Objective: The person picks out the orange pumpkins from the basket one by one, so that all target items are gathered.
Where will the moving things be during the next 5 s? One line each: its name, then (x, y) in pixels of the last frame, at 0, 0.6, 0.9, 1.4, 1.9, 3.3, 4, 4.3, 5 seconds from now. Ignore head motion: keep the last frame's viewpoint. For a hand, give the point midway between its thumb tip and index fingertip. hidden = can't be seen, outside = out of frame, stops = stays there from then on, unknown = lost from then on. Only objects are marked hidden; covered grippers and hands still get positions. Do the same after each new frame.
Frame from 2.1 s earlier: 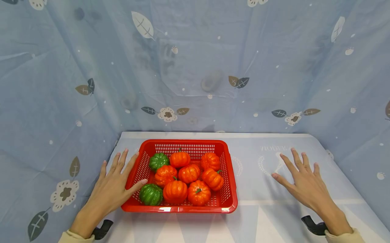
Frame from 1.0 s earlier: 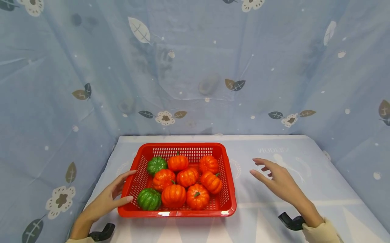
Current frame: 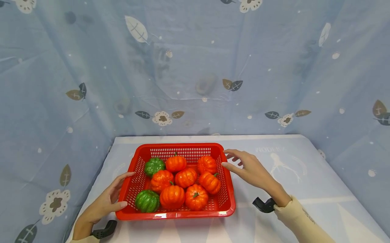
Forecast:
small orange pumpkin: (176, 163) (176, 163) (176, 163) (176, 163) (175, 163) (186, 153) (206, 149) (216, 146) (237, 146)
right hand: (221, 160) (194, 157) (182, 157) (174, 159) (173, 161) (182, 152) (203, 148) (213, 146) (235, 145)

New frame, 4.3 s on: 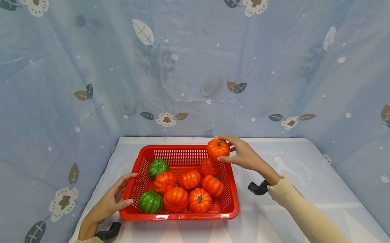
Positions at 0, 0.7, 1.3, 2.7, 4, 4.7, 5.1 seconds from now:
small orange pumpkin: (218, 149) (240, 149) (248, 154) stops
right hand: (216, 149) (238, 148) (247, 153) (243, 141) (188, 157) (167, 174) (159, 177)

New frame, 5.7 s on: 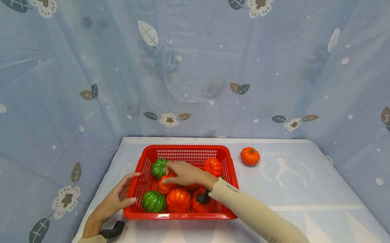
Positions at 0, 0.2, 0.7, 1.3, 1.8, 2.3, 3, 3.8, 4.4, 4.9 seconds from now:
small orange pumpkin: (168, 183) (168, 183) (167, 184) (166, 183) (169, 176) (179, 167) (201, 158) (228, 156) (248, 156) (264, 155)
right hand: (163, 179) (163, 180) (163, 181) (160, 182) (164, 176) (174, 168) (197, 157) (225, 156) (246, 156) (263, 154)

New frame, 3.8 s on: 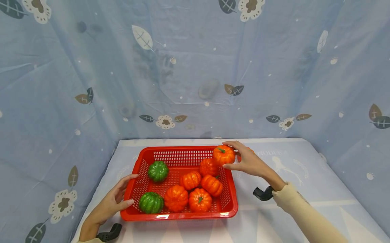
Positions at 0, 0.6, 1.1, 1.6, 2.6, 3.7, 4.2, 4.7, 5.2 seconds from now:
small orange pumpkin: (224, 156) (243, 155) (259, 153) (266, 153) (266, 158) hidden (266, 156) stops
right hand: (221, 156) (241, 155) (258, 153) (265, 152) (265, 155) (234, 141) (210, 147) (187, 161) (182, 178)

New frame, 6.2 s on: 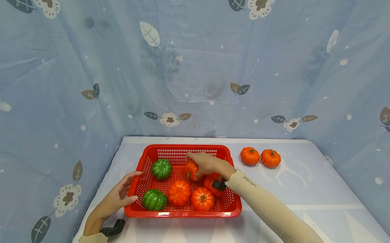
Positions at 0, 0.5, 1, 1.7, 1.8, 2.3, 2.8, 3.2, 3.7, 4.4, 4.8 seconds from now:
small orange pumpkin: (194, 171) (194, 172) (192, 162) (199, 158) (202, 157) (216, 154) (230, 155) (243, 154) (257, 160) (279, 167) (289, 166)
right hand: (188, 170) (188, 171) (185, 162) (194, 158) (196, 157) (212, 152) (228, 153) (240, 153) (255, 158) (278, 164) (289, 163)

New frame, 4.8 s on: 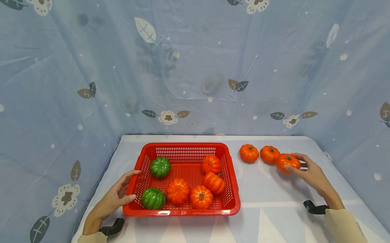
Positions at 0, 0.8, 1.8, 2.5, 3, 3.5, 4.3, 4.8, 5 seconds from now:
small orange pumpkin: (288, 163) (291, 156) stops
right hand: (288, 160) (292, 152) (289, 144) (249, 137) (219, 143) (193, 155) (172, 181) (169, 191) (169, 191)

